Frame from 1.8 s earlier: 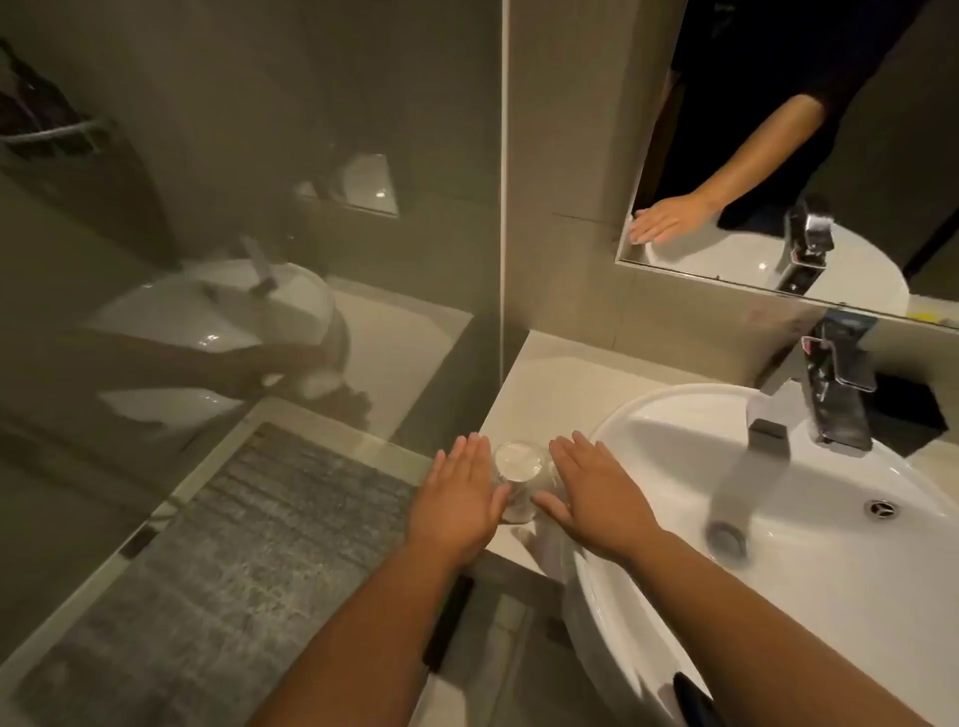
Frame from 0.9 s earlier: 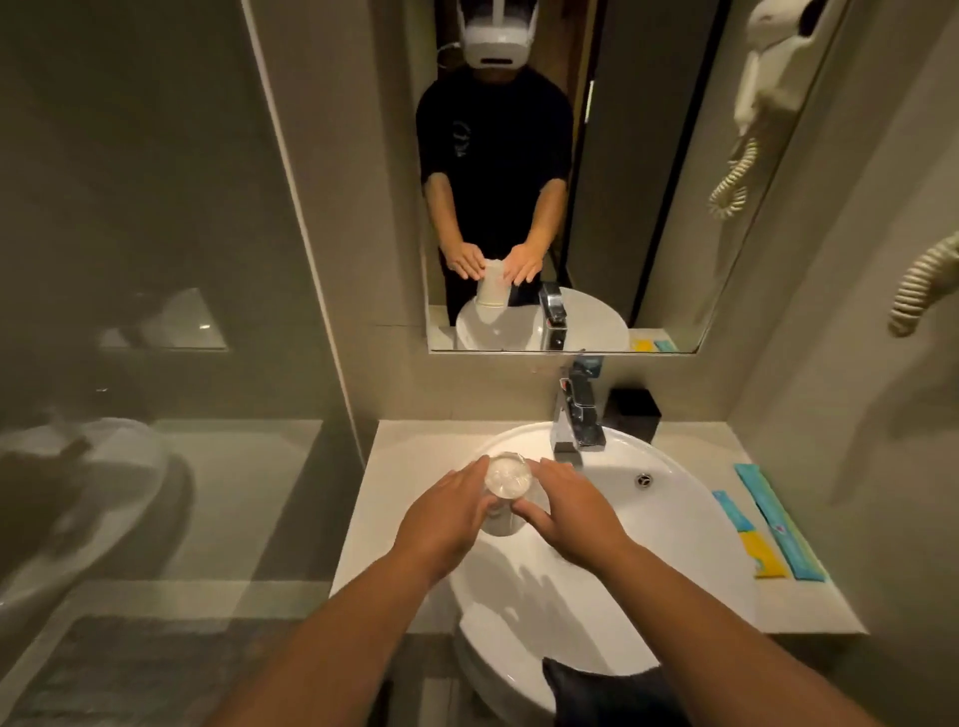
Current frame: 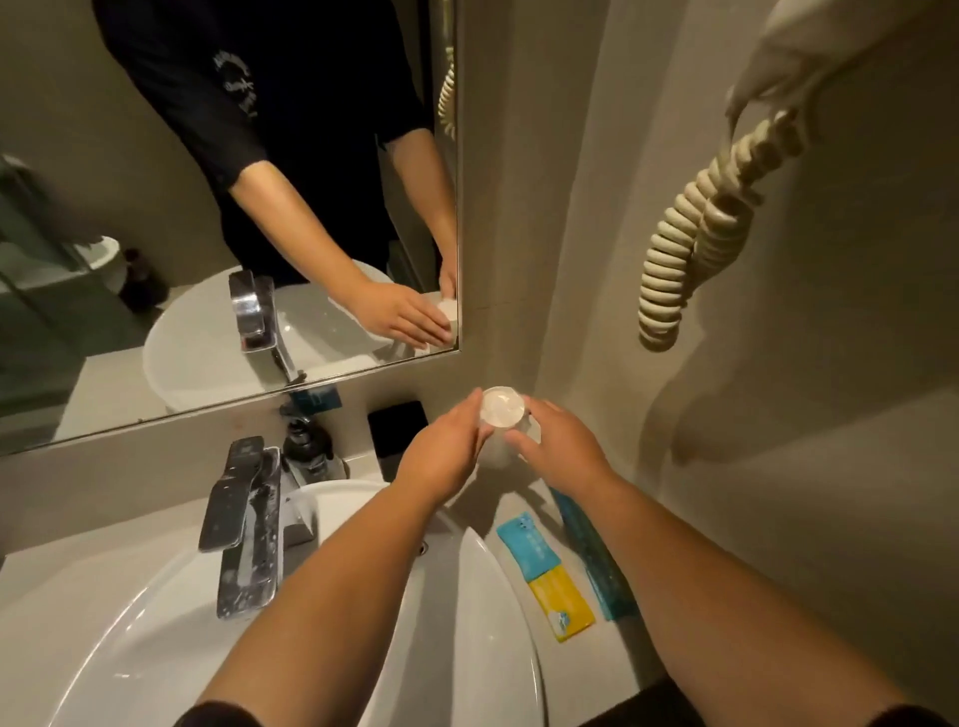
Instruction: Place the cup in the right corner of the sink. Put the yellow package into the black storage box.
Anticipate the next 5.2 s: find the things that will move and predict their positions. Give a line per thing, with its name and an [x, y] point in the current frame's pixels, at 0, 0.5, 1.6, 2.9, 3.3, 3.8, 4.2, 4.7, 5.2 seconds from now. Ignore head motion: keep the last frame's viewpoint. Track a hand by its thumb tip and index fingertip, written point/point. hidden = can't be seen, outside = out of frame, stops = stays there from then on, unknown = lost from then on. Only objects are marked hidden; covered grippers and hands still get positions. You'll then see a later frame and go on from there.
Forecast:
small yellow and blue package: [547, 579] [547, 579] [547, 579] [539, 503] [482, 483] [404, 408] [404, 423] [405, 440] [405, 435]
left hand: [490, 424]/[479, 383] [491, 411]/[488, 387] [470, 423]/[475, 386] [514, 495]/[525, 492] [462, 459]/[472, 471] [379, 381]/[381, 385] [374, 401]/[376, 403] [367, 426]/[372, 427] [372, 420]/[368, 408]
right hand: [508, 432]/[511, 398] [507, 419]/[514, 395] [517, 431]/[537, 403] [557, 499]/[545, 486] [495, 474]/[484, 453] [408, 378]/[403, 384] [411, 392]/[408, 398] [414, 413]/[412, 416] [411, 403]/[414, 403]

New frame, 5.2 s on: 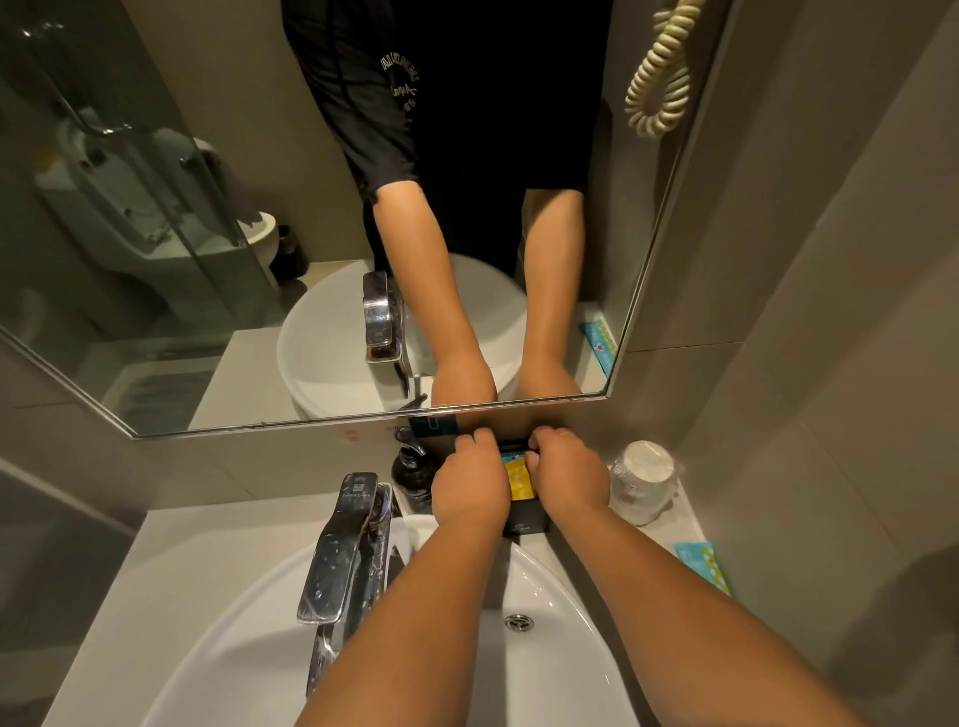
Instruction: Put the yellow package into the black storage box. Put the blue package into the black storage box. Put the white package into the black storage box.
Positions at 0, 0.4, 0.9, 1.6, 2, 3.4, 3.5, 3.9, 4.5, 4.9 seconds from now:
long blue package: [701, 567] [701, 567] [701, 567] [705, 601] [700, 602] [512, 440] [514, 440] [505, 435] stops
left hand: [486, 456]/[483, 440] [522, 554]/[515, 547] [522, 594]/[486, 553] [523, 593]/[487, 553] [522, 593]/[486, 552] [495, 467]/[502, 471] [494, 465]/[499, 467] [508, 558]/[482, 515] [509, 586]/[471, 543] [507, 580]/[476, 520]
right hand: [531, 443]/[533, 442] [677, 570]/[673, 594] outside/[730, 701] [705, 648]/[728, 633] [711, 647]/[725, 634] [518, 458]/[514, 458] [519, 459]/[517, 452] [680, 557]/[666, 566] [751, 713]/[742, 701] [719, 717]/outside

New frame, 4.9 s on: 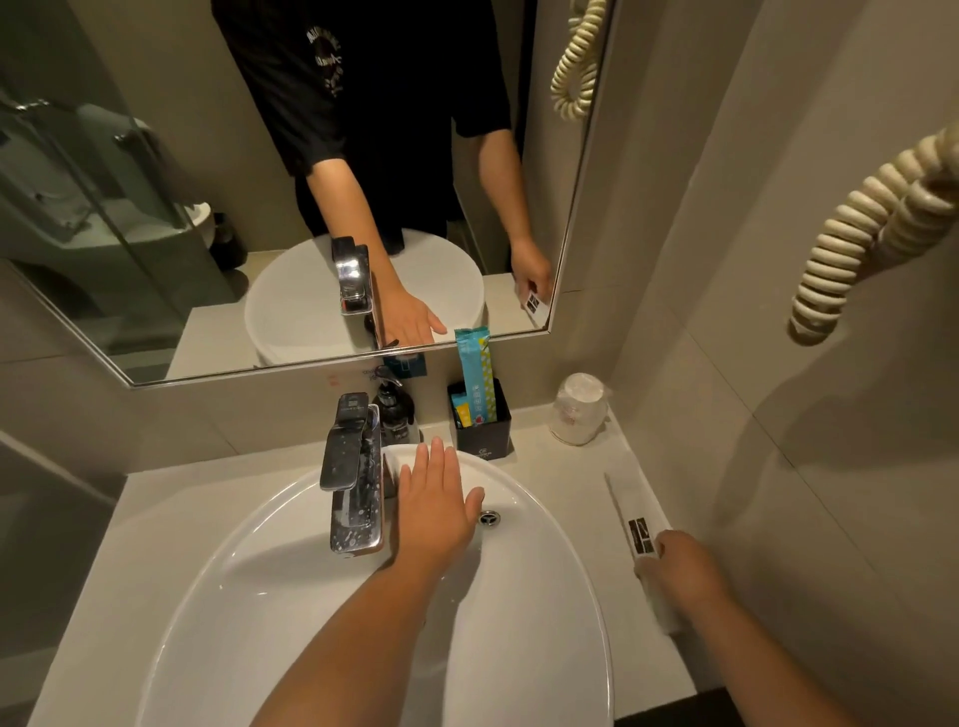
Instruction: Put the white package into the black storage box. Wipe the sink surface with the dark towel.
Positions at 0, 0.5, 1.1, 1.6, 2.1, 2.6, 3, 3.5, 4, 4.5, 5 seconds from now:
long white package with black label: [641, 540] [515, 331] [490, 372] [484, 381] stops
left hand: [478, 482]/[447, 445] [499, 375]/[497, 361] [472, 408]/[474, 416] [460, 411]/[464, 421] [484, 482]/[470, 452] [446, 676]/[427, 634] outside outside outside outside outside
right hand: [643, 564]/[660, 570] [515, 364]/[523, 371] [498, 397]/[497, 403] [493, 404]/[494, 407] [523, 467]/[526, 426] [497, 664]/[503, 583] outside outside outside outside outside

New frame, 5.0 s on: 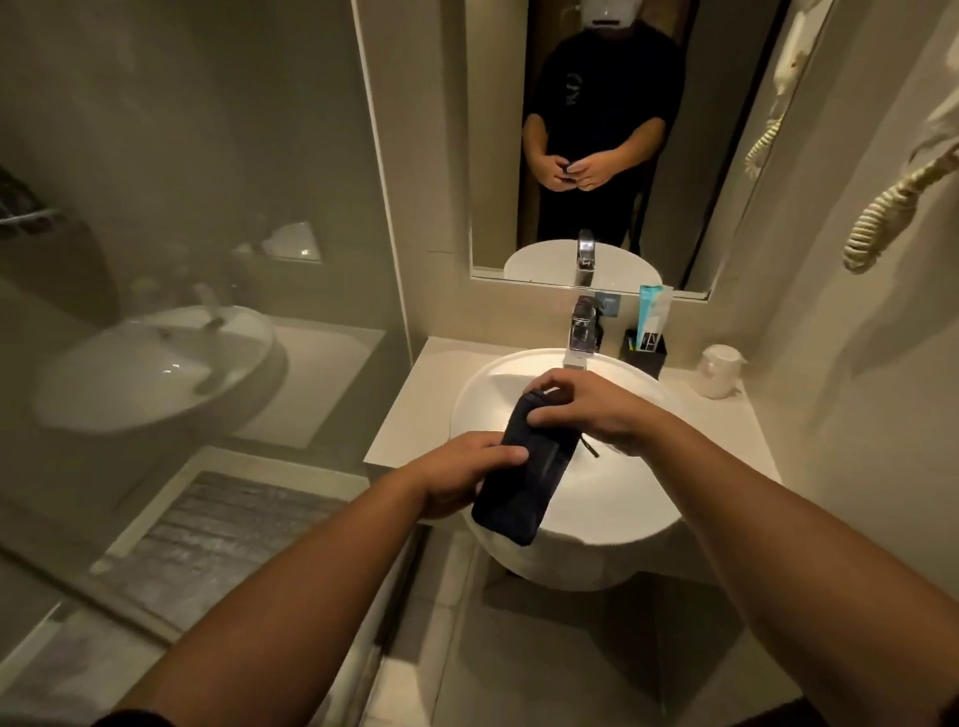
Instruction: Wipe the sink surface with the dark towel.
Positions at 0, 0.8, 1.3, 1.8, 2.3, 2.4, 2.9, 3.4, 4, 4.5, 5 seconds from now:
dark navy towel: [526, 468] [416, 322] [445, 364] [397, 474] [399, 450] [404, 410] [485, 363] [433, 428] [436, 538] [453, 341] [503, 373]
left hand: [528, 452]/[537, 456] [405, 321]/[402, 321] [437, 362]/[446, 355] [395, 481]/[405, 469] [389, 417]/[401, 417] [397, 380]/[406, 378] [479, 361]/[495, 348] [431, 424]/[449, 406] [413, 496]/[429, 499] [439, 337]/[445, 342] [504, 376]/[520, 366]
right hand: [529, 419]/[527, 400] [530, 387]/[535, 376] [536, 399]/[540, 370] [526, 399]/[535, 363] [522, 401]/[533, 359] [523, 400]/[534, 360] [526, 412]/[538, 371] [520, 402]/[534, 361] [522, 399]/[535, 361] [521, 404]/[534, 363] [527, 414]/[537, 372]

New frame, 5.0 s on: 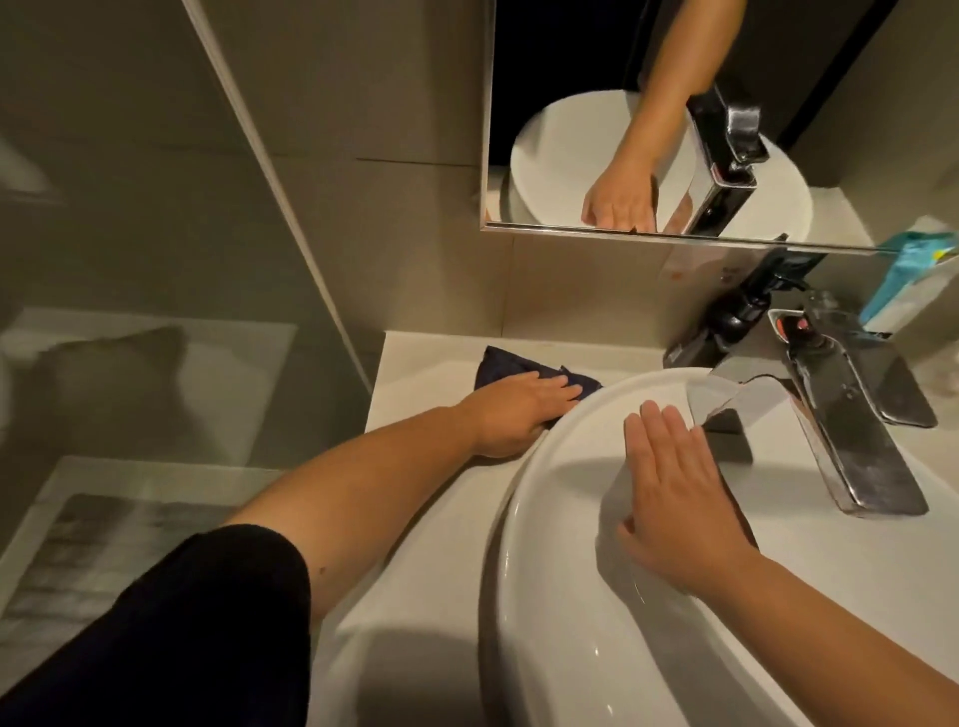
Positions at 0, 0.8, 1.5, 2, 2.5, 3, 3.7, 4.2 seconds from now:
dark navy towel: [530, 378] outside outside hidden hidden hidden outside outside
left hand: [555, 417]/[581, 390] outside/[498, 720] outside unknown
right hand: [627, 522]/[635, 425] [642, 660]/[645, 568] unknown

